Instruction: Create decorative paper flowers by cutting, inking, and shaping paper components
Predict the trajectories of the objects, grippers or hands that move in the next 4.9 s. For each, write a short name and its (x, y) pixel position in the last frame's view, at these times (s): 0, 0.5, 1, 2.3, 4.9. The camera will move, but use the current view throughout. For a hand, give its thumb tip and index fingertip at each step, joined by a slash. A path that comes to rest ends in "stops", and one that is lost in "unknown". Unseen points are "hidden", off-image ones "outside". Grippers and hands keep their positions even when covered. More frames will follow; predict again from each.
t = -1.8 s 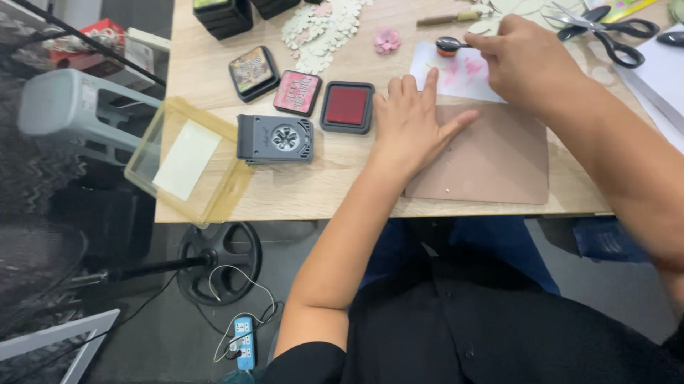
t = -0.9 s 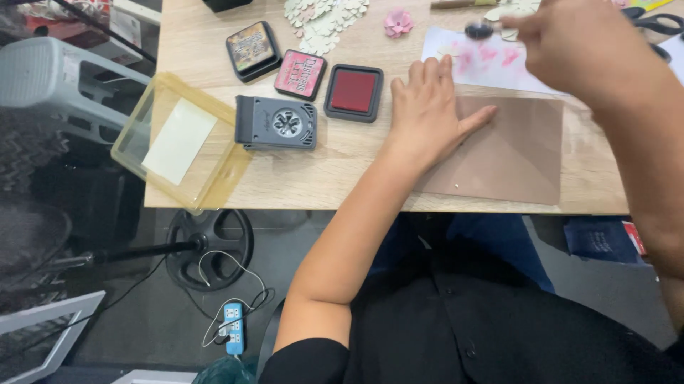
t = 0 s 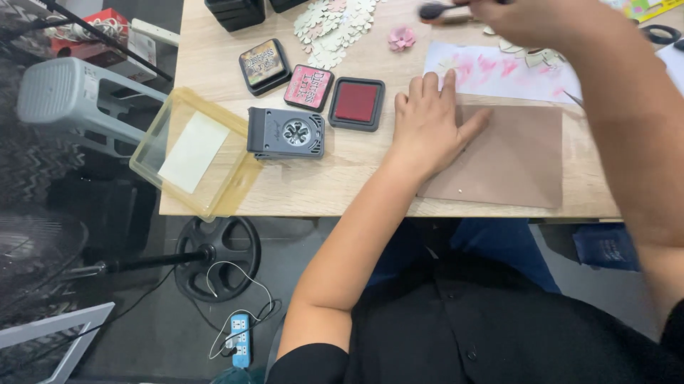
black oval blending brush: (487, 48) (477, 49) (462, 55) (492, 56) hidden
left hand: (488, 112)/(448, 71) (488, 118)/(449, 74) (490, 118)/(449, 72) (488, 119)/(449, 72) (446, 91)/(467, 69)

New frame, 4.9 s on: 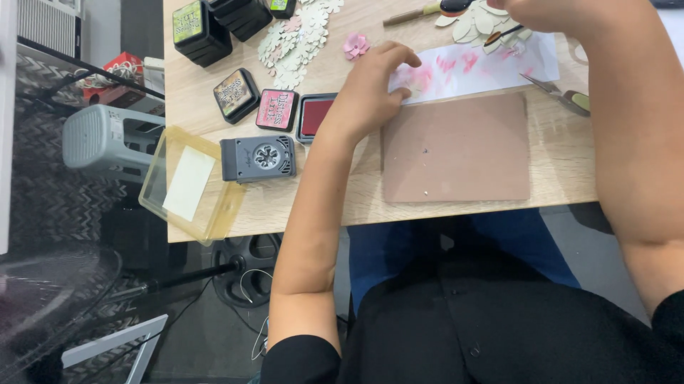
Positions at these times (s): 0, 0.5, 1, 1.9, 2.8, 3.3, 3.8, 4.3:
black oval blending brush: hidden hidden (480, 0) (453, 45) (454, 53) (443, 72) (447, 71) hidden
small paper flower cutout: (406, 75) (408, 78) (410, 84) stops
left hand: (404, 94)/(419, 70) (408, 93)/(418, 73) (407, 68)/(394, 69) (384, 110)/(403, 86) (388, 112)/(404, 85) (389, 113)/(405, 87) (390, 112)/(404, 88) (407, 118)/(400, 89)

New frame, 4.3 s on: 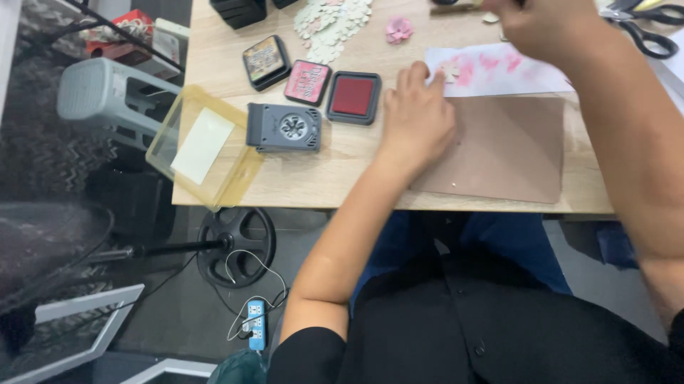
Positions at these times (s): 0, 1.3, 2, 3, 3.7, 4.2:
black oval blending brush: hidden (510, 45) (516, 55) (388, 52) (513, 45) (505, 46)
left hand: (444, 103)/(440, 74) (470, 101)/(455, 91) (470, 101)/(451, 89) (474, 98)/(448, 76) (472, 104)/(450, 87) (473, 103)/(451, 81)

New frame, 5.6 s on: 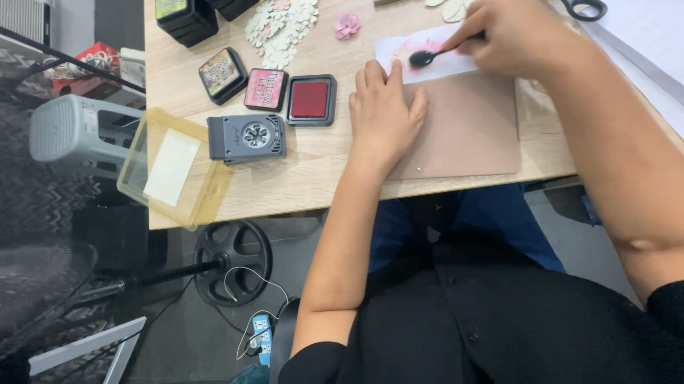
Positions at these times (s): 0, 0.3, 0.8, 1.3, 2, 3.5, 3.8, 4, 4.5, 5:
black oval blending brush: (453, 47) (457, 43) (445, 50) (446, 53) (445, 46) outside outside outside (474, 17) (475, 8)
small paper flower cutout: (403, 55) (405, 58) (406, 55) (405, 56) (400, 61) (435, 28) (437, 12) (425, 21) (421, 30) (426, 33)
left hand: (423, 91)/(396, 62) (424, 92)/(396, 63) (424, 96)/(400, 65) (423, 97)/(399, 65) (425, 96)/(398, 67) (422, 78)/(410, 35) (439, 27)/(431, 29) (425, 27)/(425, 29) (421, 36)/(423, 41) (430, 35)/(428, 43)
right hand: (459, 49)/(441, 51) (464, 46)/(446, 48) (460, 47)/(441, 48) (459, 48)/(439, 52) (463, 38)/(441, 43) (438, 21)/outside (440, 14)/(453, 5) (438, 12)/(449, 11) (465, 2)/(462, 24) (465, 3)/(462, 14)

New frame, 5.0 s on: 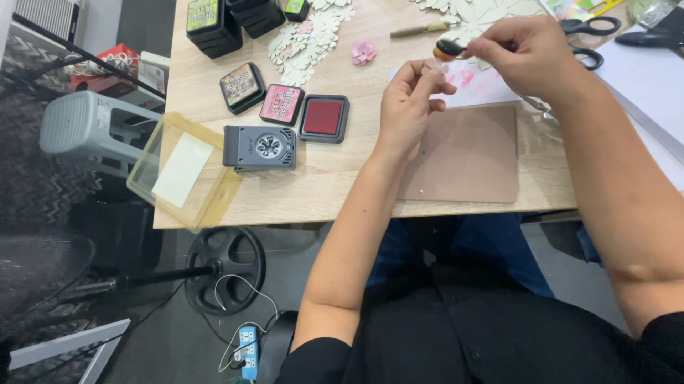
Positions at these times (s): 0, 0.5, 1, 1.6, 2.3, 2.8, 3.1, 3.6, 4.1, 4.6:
black oval blending brush: (481, 48) (477, 53) (480, 18) (351, 84) (453, 62) (445, 65) (426, 75) (442, 69) (451, 69) (454, 75)
small paper flower cutout: (435, 67) (432, 65) (409, 78) (394, 99) (409, 87) stops
left hand: (439, 69)/(437, 76) (434, 66)/(434, 68) (411, 77)/(412, 78) (420, 131)/(399, 104) (431, 122)/(404, 93) (433, 123)/(404, 92) (433, 125)/(403, 92) stops
right hand: (473, 43)/(469, 52) (475, 49)/(471, 51) (482, 34)/(466, 14) (361, 80)/(347, 91) (453, 65)/(442, 66) (448, 67)/(439, 65) (438, 70)/(426, 66) (444, 70)/(429, 68) (460, 71)/(448, 69) (462, 74)/(449, 77)

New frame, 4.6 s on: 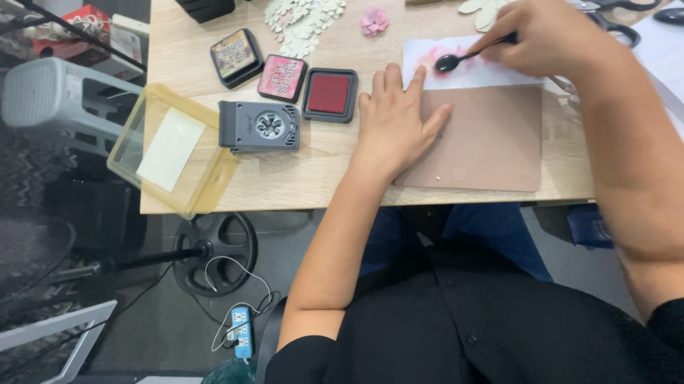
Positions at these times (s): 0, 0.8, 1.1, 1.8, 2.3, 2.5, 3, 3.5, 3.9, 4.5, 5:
black oval blending brush: (478, 50) (473, 44) (478, 35) outside outside outside outside (482, 39) (483, 44) (473, 43) (475, 47)
small paper flower cutout: (426, 62) (428, 61) (427, 61) (435, 63) (441, 60) (440, 60) (437, 62) (438, 64) stops
left hand: (448, 107)/(422, 68) (449, 110)/(424, 67) (448, 109)/(422, 68) (433, 78)/(428, 63) (421, 48)/(422, 44) (454, 66)/(436, 59) (416, 67)/(446, 61) (457, 104)/(437, 75) (461, 114)/(437, 74) stops
right hand: (487, 49)/(471, 52) (485, 44)/(471, 45) (486, 35)/(472, 38) outside outside outside outside (490, 42)/(471, 41) (484, 43)/(467, 48) stops

